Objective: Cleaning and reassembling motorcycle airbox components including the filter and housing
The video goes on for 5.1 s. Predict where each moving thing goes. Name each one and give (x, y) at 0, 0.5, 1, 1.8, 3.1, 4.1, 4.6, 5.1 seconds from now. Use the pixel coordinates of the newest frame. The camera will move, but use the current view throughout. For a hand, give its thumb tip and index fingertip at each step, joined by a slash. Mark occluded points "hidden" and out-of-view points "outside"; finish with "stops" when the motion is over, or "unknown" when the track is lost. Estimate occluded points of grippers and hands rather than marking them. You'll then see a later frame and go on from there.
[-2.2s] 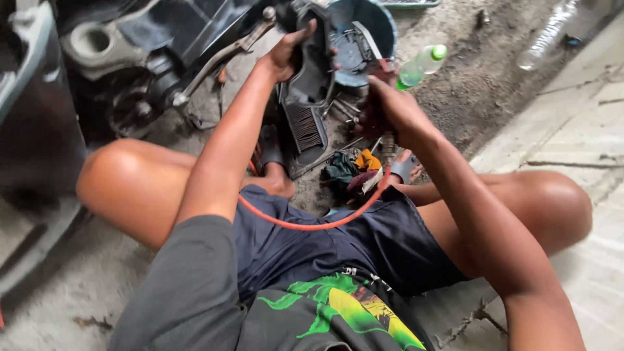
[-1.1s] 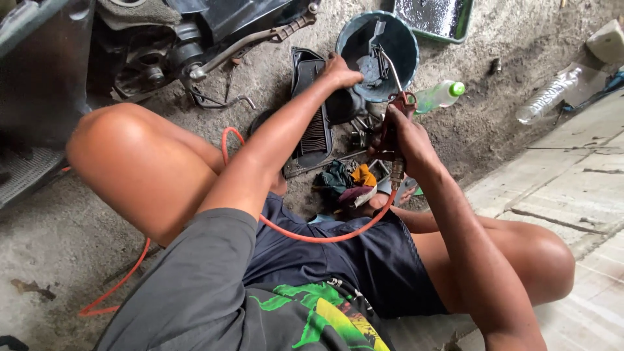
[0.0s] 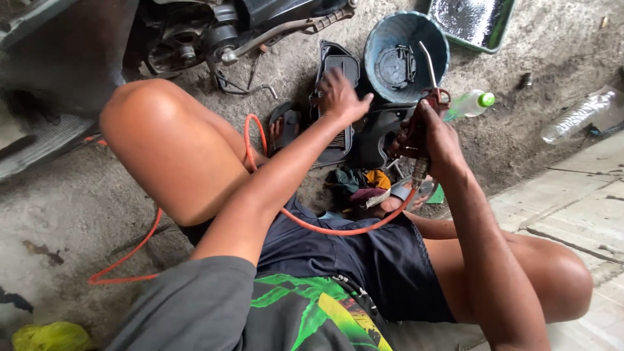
red air blow gun with orange hose: (430, 110) (431, 110) (430, 113) (438, 112) (442, 108) (393, 125) (396, 124) (398, 127)
pleated air filter in black frame: (336, 105) (339, 102) (325, 84) (289, 86) (276, 89) stops
black hollow airbox housing: (334, 107) (334, 107) (334, 107) (334, 107) (328, 67) (366, 71) (374, 75) (375, 80)
left hand: (374, 96)/(339, 68) (348, 120)/(315, 80) (331, 94)/(294, 60) (338, 95)/(298, 74) (306, 63)/(314, 78) (341, 78)/(348, 85) (349, 76)/(347, 83) (349, 82)/(350, 88)
right hand: (425, 102)/(414, 121) (424, 102)/(411, 124) (426, 107)/(409, 125) (425, 98)/(420, 117) (440, 96)/(425, 125) (374, 124)/(378, 145) (378, 128)/(387, 150) (382, 131)/(389, 151)

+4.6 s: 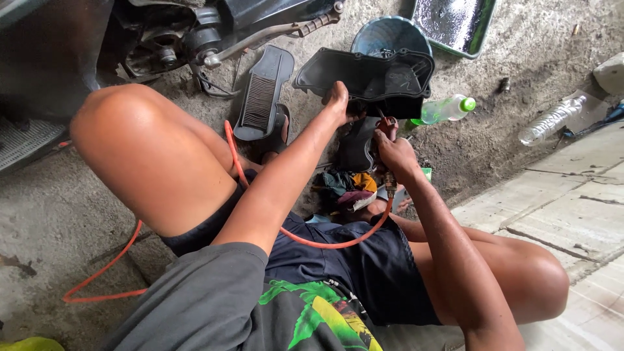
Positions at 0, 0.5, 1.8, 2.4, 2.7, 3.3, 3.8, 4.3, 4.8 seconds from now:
red air blow gun with orange hose: (388, 131) (389, 134) (391, 134) (391, 132) (397, 131) (410, 123) (411, 119) (416, 118) (412, 125)
black hollow airbox housing: (366, 82) (367, 86) (361, 85) (367, 83) (377, 80) (395, 60) (399, 52) (402, 52) (408, 65)
left hand: (340, 81)/(338, 88) (340, 87)/(340, 92) (342, 88)/(345, 94) (346, 88)/(348, 92) (356, 85)/(358, 89) (368, 66)/(372, 75) (372, 64)/(381, 74) (371, 62)/(386, 66) (377, 65)/(381, 72)
right hand: (370, 135)/(379, 156) (373, 137)/(380, 157) (376, 140)/(386, 157) (378, 139)/(388, 156) (382, 138)/(391, 156) (394, 129)/(395, 146) (395, 124)/(395, 144) (406, 117)/(403, 144) (393, 134)/(410, 145)

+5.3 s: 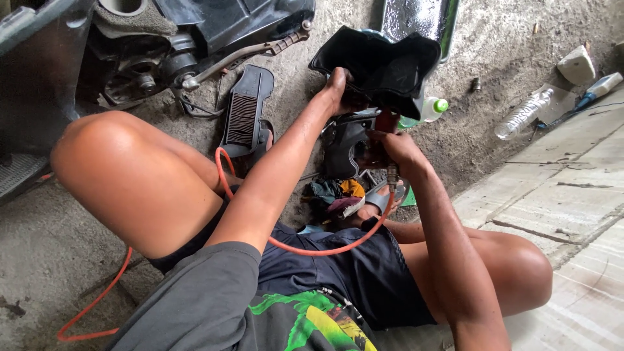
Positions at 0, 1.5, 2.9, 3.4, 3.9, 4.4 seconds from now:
black hollow airbox housing: (377, 70) (379, 70) (379, 68) (380, 66) (384, 69) (373, 57)
left hand: (353, 75)/(360, 82) (349, 75)/(357, 79) (347, 74)/(352, 78) (347, 72)/(353, 78) (351, 72)/(357, 80) (342, 68)/(356, 69)
right hand: (369, 133)/(375, 143) (376, 142)/(377, 147) (376, 141)/(377, 147) (372, 138)/(378, 143) (374, 140)/(377, 147) (390, 143)/(386, 148)

